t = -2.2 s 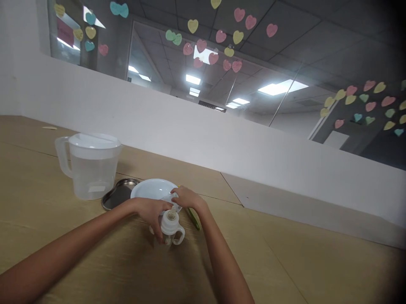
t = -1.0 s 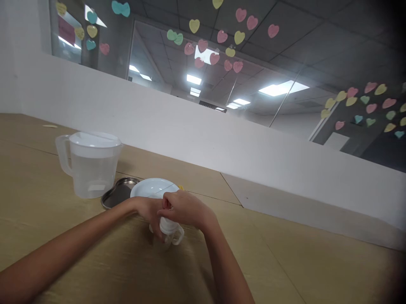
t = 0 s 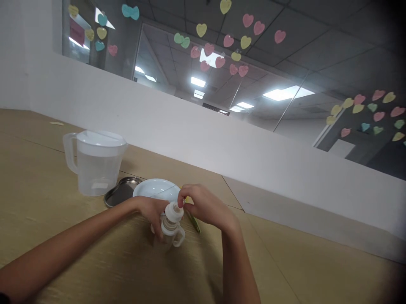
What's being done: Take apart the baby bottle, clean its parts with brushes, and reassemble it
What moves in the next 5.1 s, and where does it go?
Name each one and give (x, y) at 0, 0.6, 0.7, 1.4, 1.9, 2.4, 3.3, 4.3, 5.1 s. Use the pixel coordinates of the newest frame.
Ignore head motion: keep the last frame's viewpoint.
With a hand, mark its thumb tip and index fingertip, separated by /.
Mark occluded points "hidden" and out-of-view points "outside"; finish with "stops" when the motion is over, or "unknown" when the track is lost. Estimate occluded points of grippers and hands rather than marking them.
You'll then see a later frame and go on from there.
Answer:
white screw collar ring: (174, 212) (187, 179) (190, 178) (176, 187) (173, 183) (172, 183) (158, 205) stops
clear silicone nipple: (176, 207) (194, 178) (196, 177) (182, 184) (180, 181) (177, 182) (174, 198) (168, 206) (168, 206)
translucent lidded pitcher: (99, 163) (99, 163) (99, 163) (99, 163) (99, 163) (99, 163) (99, 163) (100, 162) (135, 174)
left hand: (161, 242)/(182, 217) (175, 188)/(178, 190) (171, 188)/(174, 190) (177, 199)/(184, 177) (179, 193)/(183, 167) (178, 191)/(184, 172) (157, 213)/(163, 203) (65, 128)/(72, 137) (139, 140)/(134, 152)
right hand: (188, 205)/(181, 209) (200, 179)/(197, 179) (203, 178)/(199, 177) (184, 183)/(182, 181) (179, 187)/(176, 181) (180, 182)/(176, 180) (171, 208)/(172, 200) (184, 185)/(184, 185) (184, 187)/(184, 185)

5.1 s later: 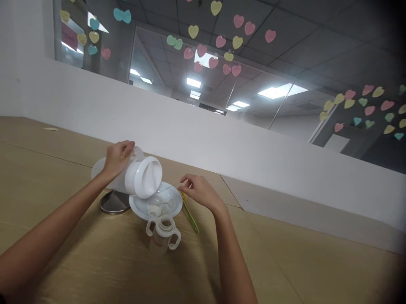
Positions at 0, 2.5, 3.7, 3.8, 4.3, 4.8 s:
translucent lidded pitcher: (130, 177) (100, 164) stops
yellow sponge brush with green handle: (189, 212) (195, 186) (182, 177) (183, 170) (182, 175) (174, 189)
left hand: (133, 142)/(129, 154) (176, 199)/(174, 202) (164, 169)/(156, 164) (165, 171)/(159, 165) (160, 163)/(153, 160) (159, 159)/(152, 153)
right hand: (180, 187)/(180, 185) (197, 194)/(198, 198) (190, 189)/(194, 199) (190, 182)/(192, 193) (195, 184)/(200, 198) (189, 194)/(191, 206)

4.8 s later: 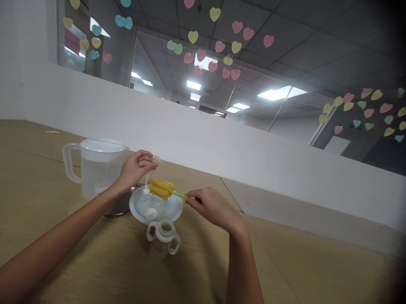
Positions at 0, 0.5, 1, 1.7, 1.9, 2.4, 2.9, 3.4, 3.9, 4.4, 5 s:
clear bottle cap: hidden hidden hidden (160, 187) (161, 170) (163, 171) (161, 170) (158, 168) (151, 166) (135, 177) (134, 185)
bottle straw with white weight: (148, 175) (126, 189) (114, 206) hidden hidden hidden hidden hidden (112, 201) stops
yellow sponge brush with green handle: (174, 193) (183, 191) (179, 192) (186, 191) (180, 192) (181, 181) (179, 179) (169, 175) (178, 170) (182, 178) (181, 180)
left hand: (159, 163)/(152, 157) (129, 181)/(135, 180) (131, 195)/(131, 195) (162, 192)/(167, 181) (161, 169)/(161, 164) (163, 170)/(162, 172) (161, 170)/(159, 166) (159, 159)/(161, 165) (155, 172)/(154, 156) (129, 179)/(139, 171) (133, 189)/(143, 183)
right hand: (188, 199)/(190, 211) (199, 195)/(202, 209) (195, 196)/(195, 209) (199, 194)/(199, 205) (195, 195)/(196, 206) (195, 187)/(198, 202) (191, 184)/(190, 197) (181, 182)/(177, 186) (189, 180)/(186, 185) (193, 183)/(191, 191) (192, 184)/(189, 192)

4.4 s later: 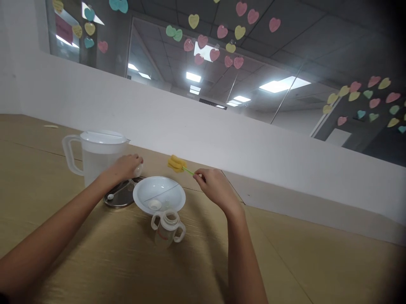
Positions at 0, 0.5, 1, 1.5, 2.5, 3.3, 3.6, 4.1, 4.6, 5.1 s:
white screw collar ring: (155, 204) (155, 204) (155, 204) (155, 204) (155, 204) (165, 176) (167, 179) (158, 170) (154, 168) (129, 177)
clear bottle cap: (137, 169) (137, 178) hidden hidden hidden hidden hidden hidden hidden hidden
clear silicone nipple: (167, 203) (167, 203) (165, 197) (164, 175) (137, 185) hidden hidden (125, 198) stops
yellow sponge brush with green handle: (185, 169) (184, 171) (188, 173) (187, 184) (189, 187) (186, 187) (183, 186) (179, 175) (174, 173) (185, 173)
left hand: (132, 171)/(141, 163) (136, 181)/(145, 175) (169, 194)/(172, 194) (163, 170)/(159, 171) (142, 188)/(142, 190) (165, 174)/(164, 179) (169, 183)/(167, 174) (159, 178)/(166, 157) (161, 155)/(167, 167) (126, 181)/(133, 176)
right hand: (196, 174)/(194, 182) (196, 175)/(193, 182) (199, 177)/(198, 186) (200, 187)/(198, 196) (199, 187)/(197, 193) (197, 188)/(194, 193) (195, 185)/(191, 192) (191, 178)/(185, 181) (193, 177)/(185, 176) (200, 175)/(192, 177)

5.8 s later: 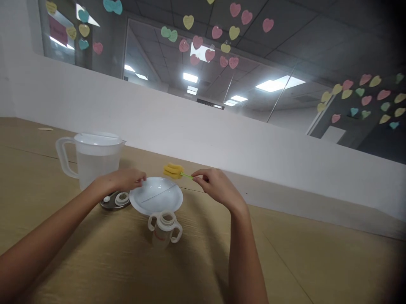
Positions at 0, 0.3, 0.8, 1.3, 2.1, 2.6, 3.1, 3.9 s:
baby bottle body with handles: (164, 230) (166, 230) (142, 164) (149, 171) (143, 167) (161, 178) (174, 227) (173, 226)
yellow sponge brush with green handle: (184, 175) (186, 173) (174, 168) (166, 174) (175, 178) (193, 191) (188, 204) (186, 203)
left hand: (145, 188)/(147, 185) (163, 244)/(178, 222) (158, 171)/(157, 156) (157, 172)/(166, 163) (151, 167)/(161, 164) (171, 186)/(170, 162) (178, 238)/(191, 204) (128, 183)/(126, 185)
right hand: (197, 176)/(191, 179) (199, 175)/(193, 177) (193, 172)/(184, 172) (175, 176)/(168, 176) (189, 184)/(184, 181) (197, 192)/(198, 196) (187, 208)/(189, 211) (204, 163)/(192, 165)

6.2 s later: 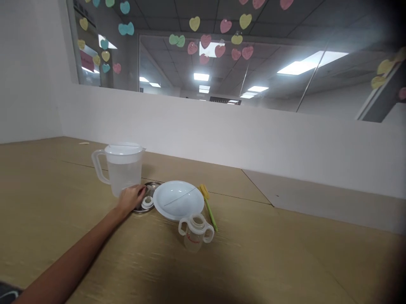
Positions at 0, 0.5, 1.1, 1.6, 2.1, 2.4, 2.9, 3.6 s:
bottle straw with white weight: hidden hidden hidden (144, 187) (155, 199) (161, 203) (163, 207) (161, 203)
thin wire straw brush: (181, 198) (181, 198) (181, 198) (178, 198) (179, 198) (183, 199) (175, 184) (178, 185)
left hand: (144, 189)/(144, 188) (143, 187)/(144, 188) (145, 198)/(149, 201) (140, 190)/(146, 192) (154, 203)/(162, 199) (160, 213)/(167, 207) (169, 229)/(170, 207) (168, 217)/(171, 197)

